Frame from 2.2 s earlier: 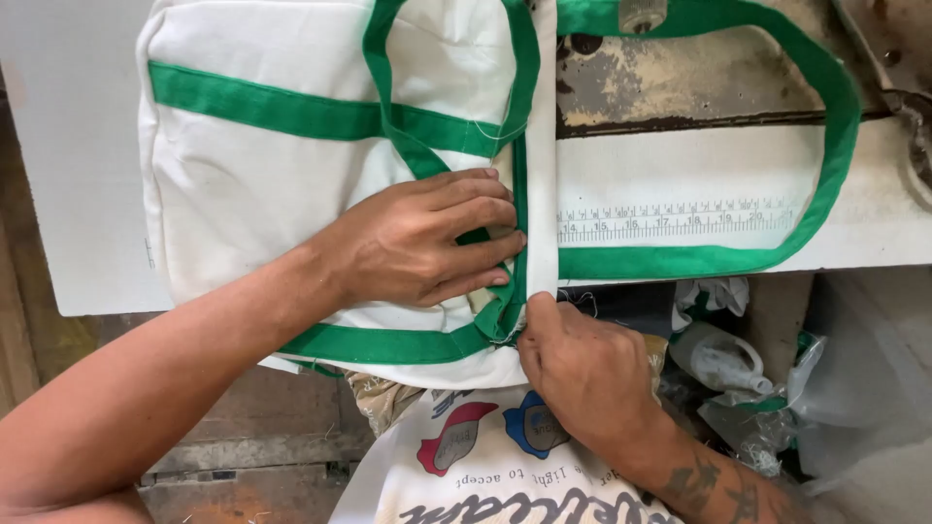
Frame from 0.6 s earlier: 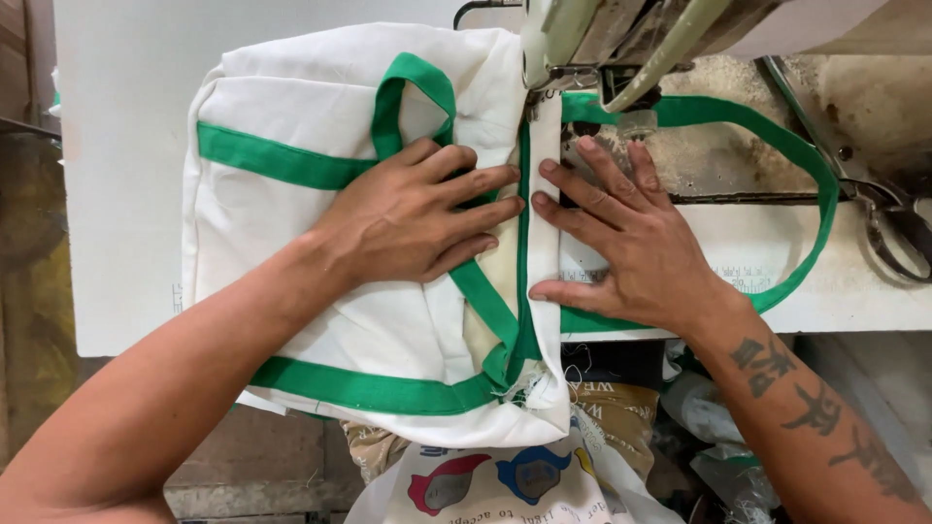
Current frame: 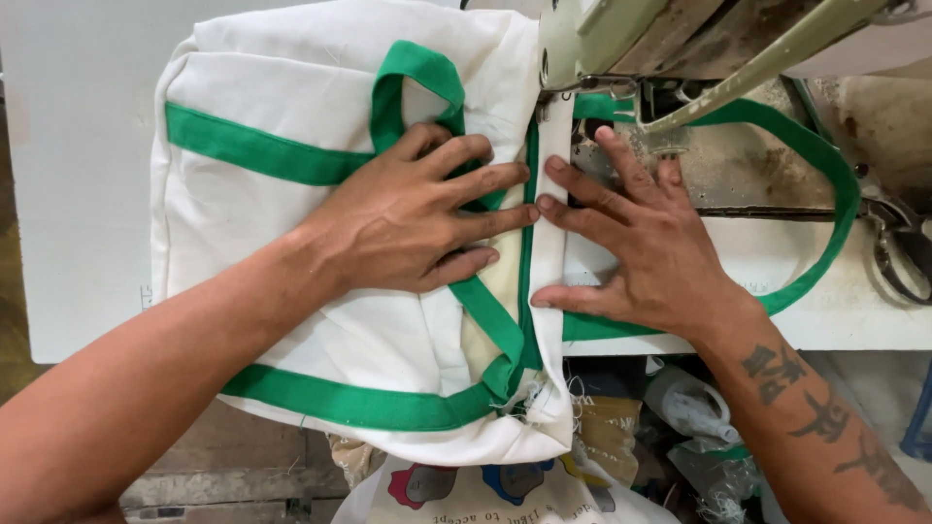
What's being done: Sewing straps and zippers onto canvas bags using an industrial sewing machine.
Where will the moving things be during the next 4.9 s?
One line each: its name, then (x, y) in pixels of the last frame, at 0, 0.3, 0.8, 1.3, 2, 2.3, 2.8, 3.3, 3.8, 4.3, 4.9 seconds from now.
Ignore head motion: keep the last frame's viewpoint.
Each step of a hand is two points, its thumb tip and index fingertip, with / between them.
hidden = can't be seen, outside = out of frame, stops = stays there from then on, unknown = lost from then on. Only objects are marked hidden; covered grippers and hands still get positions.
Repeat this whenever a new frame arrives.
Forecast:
white canvas bag with green straps: (371, 233) (366, 213) (362, 198) (378, 240) (369, 244) (366, 243) (366, 248) (364, 242) (363, 245) (359, 238) (356, 237)
left hand: (501, 254)/(538, 210) (500, 239)/(538, 189) (506, 305)/(529, 233) (530, 501)/(536, 465) (473, 344)/(522, 307) (473, 346)/(529, 309) (475, 350)/(529, 309) (489, 339)/(534, 284) (487, 337)/(530, 278) (503, 281)/(537, 222) (504, 287)/(531, 232)
right hand: (542, 303)/(534, 203) (541, 280)/(536, 188) (539, 258)/(532, 159) (616, 327)/(635, 322) (531, 390)/(556, 372) (536, 393)/(545, 385) (542, 392)/(543, 362) (539, 391)/(541, 366) (535, 313)/(542, 242) (530, 317)/(547, 217) (525, 317)/(536, 213)

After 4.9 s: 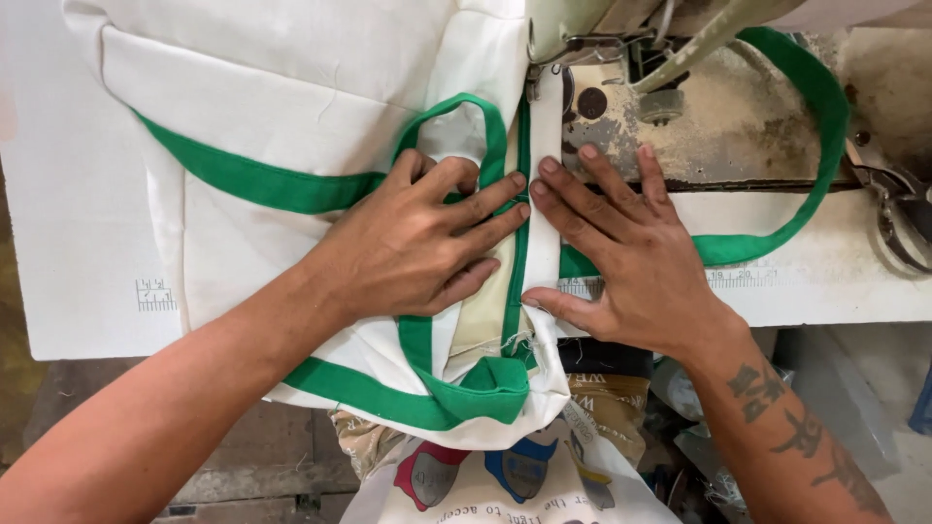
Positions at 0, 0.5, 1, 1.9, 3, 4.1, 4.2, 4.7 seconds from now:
white canvas bag with green straps: (349, 218) (350, 200) (344, 150) (384, 218) (393, 220) (370, 242) (370, 242) (385, 205)
large black-handled scissors: (878, 186) (878, 186) (878, 186) (878, 186) (892, 180) (848, 225) (841, 236) (875, 196)
left hand: (501, 265)/(527, 208) (504, 265)/(525, 192) (500, 220)/(526, 146) (508, 334)/(473, 204) (513, 279)/(503, 286) outside outside (546, 437)/(548, 364)
right hand: (523, 296)/(530, 188) (531, 275)/(528, 162) (533, 230)/(531, 123) (571, 298)/(601, 307) (904, 229)/(908, 266) (843, 256)/(834, 221) (872, 244)/(850, 197) (600, 286)/(629, 273)

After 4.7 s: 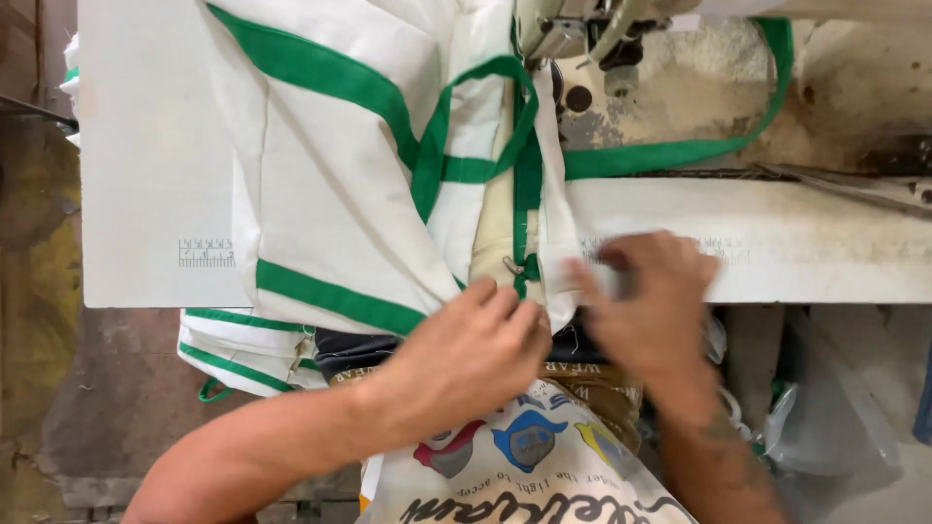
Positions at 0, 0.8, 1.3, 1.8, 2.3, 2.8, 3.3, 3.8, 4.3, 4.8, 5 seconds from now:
white canvas bag with green straps: (400, 160) (393, 159) (378, 154) (380, 135) (376, 153) (378, 151) (382, 169) (374, 165) (375, 159) (369, 135) (370, 122)
left hand: (537, 388)/(540, 323) (505, 256)/(521, 213) (493, 268)/(517, 219) (478, 261)/(510, 211) (493, 241)/(511, 210) (496, 221)/(514, 189) (494, 234)/(518, 194) (495, 215)/(522, 178) (492, 231)/(527, 184) (493, 204)/(527, 161) (492, 186)/(525, 144)
right hand: (589, 261)/(618, 253) (545, 272)/(557, 259) (540, 271)/(539, 240) (521, 267)/(519, 237) (522, 226)/(528, 153) (525, 223)/(528, 148) (530, 225)/(547, 139) (527, 229)/(531, 158) (524, 225)/(525, 153) (532, 206)/(529, 132) (532, 190)/(528, 116)

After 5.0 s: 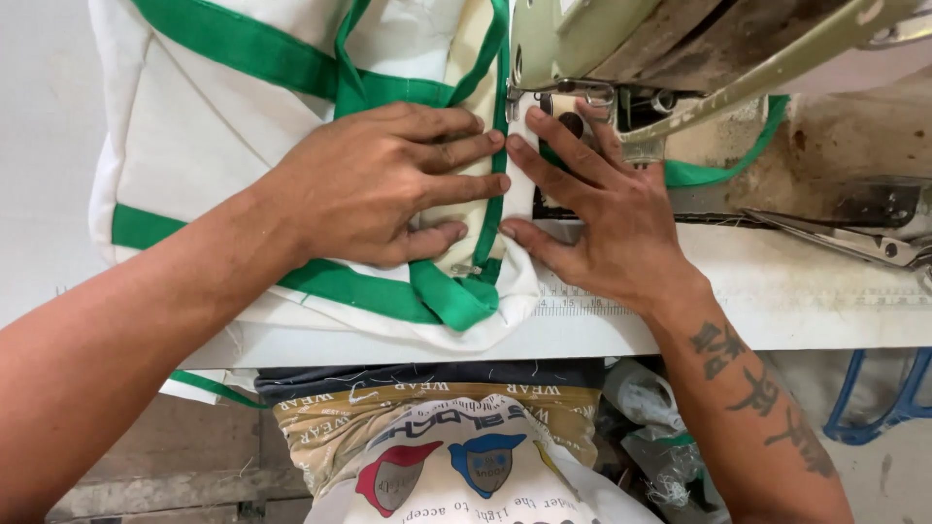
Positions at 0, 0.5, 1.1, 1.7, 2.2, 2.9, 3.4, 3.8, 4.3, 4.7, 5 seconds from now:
white canvas bag with green straps: (313, 153) (352, 178) (352, 184) (333, 184) (333, 176) (322, 183) (319, 165) (314, 169) (307, 170) (303, 174) (299, 168)
left hand: (465, 232)/(505, 184) (386, 440)/(415, 391) (474, 366)/(492, 269) (473, 279)/(497, 259) (496, 273)/(508, 211) (483, 282)/(511, 211) (488, 284)/(510, 217) (483, 265)/(502, 201) (472, 264)/(499, 203) (462, 263)/(494, 212) (463, 273)/(501, 210)
right hand: (507, 228)/(509, 149) (558, 193)/(579, 140) (535, 295)/(553, 296) (532, 310)/(540, 291) (499, 321)/(523, 259) (524, 298)/(539, 242) (496, 290)/(509, 217) (495, 292)/(516, 198) (498, 289)/(507, 202) (498, 289)/(509, 198) (491, 289)/(504, 195)

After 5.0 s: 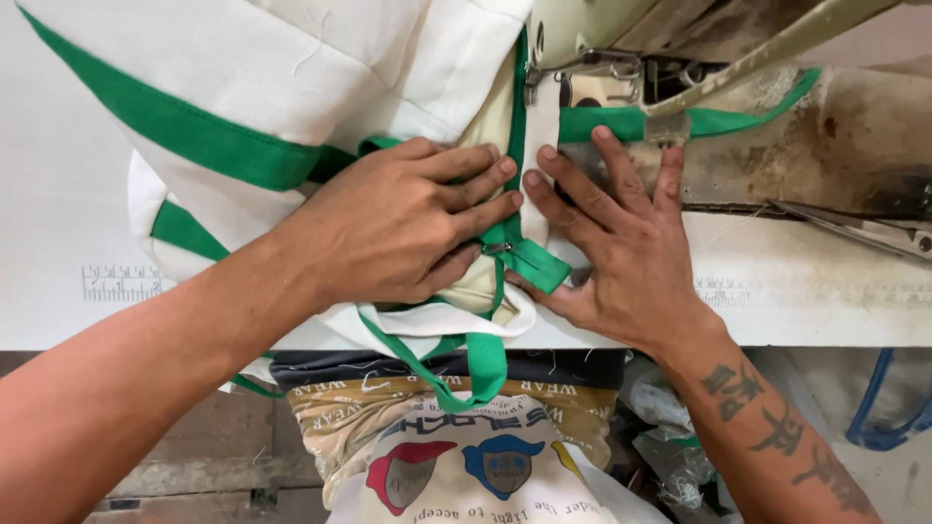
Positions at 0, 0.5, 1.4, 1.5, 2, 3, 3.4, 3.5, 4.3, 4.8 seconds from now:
white canvas bag with green straps: (320, 146) (314, 112) (291, 183) (311, 171) (286, 164) (295, 141) (290, 139) (292, 144) (266, 138) (257, 137)
left hand: (481, 254)/(520, 192) (478, 215)/(520, 150) (509, 459)/(508, 407) (543, 465)/(554, 439) (471, 232)/(527, 198) (521, 239)/(495, 223) (499, 234)/(488, 227) (506, 218)/(500, 216) (512, 226)/(523, 211) (492, 224)/(509, 204)
right hand: (508, 273)/(524, 176) (510, 235)/(525, 139) (513, 352)/(496, 316) (499, 367)/(472, 316) (474, 443)/(481, 386) (544, 267)/(556, 246) (529, 270)/(544, 252) (526, 272)/(547, 249) (508, 287)/(542, 274) (523, 229)/(532, 165)

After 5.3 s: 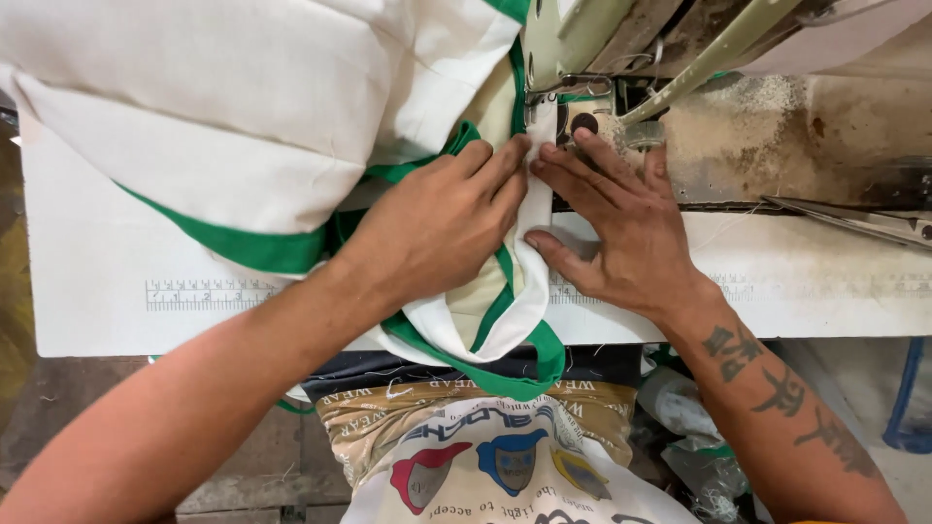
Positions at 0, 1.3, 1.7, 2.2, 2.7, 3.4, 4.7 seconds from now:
white canvas bag with green straps: (299, 153) (310, 152) (323, 136) (341, 154) (325, 156) (305, 147) (308, 146)
left hand: (507, 208)/(526, 164) (504, 205)/(513, 152) (555, 367)/(531, 243) (549, 350)/(543, 359) (531, 261)/(494, 211) (515, 216)/(530, 178) (497, 213)/(516, 167)
right hand: (530, 236)/(537, 165) (533, 221)/(532, 150) (532, 216)/(531, 137) (540, 287)/(518, 253) (547, 283)/(519, 257) (558, 107)/(574, 99) (530, 208)/(532, 141)

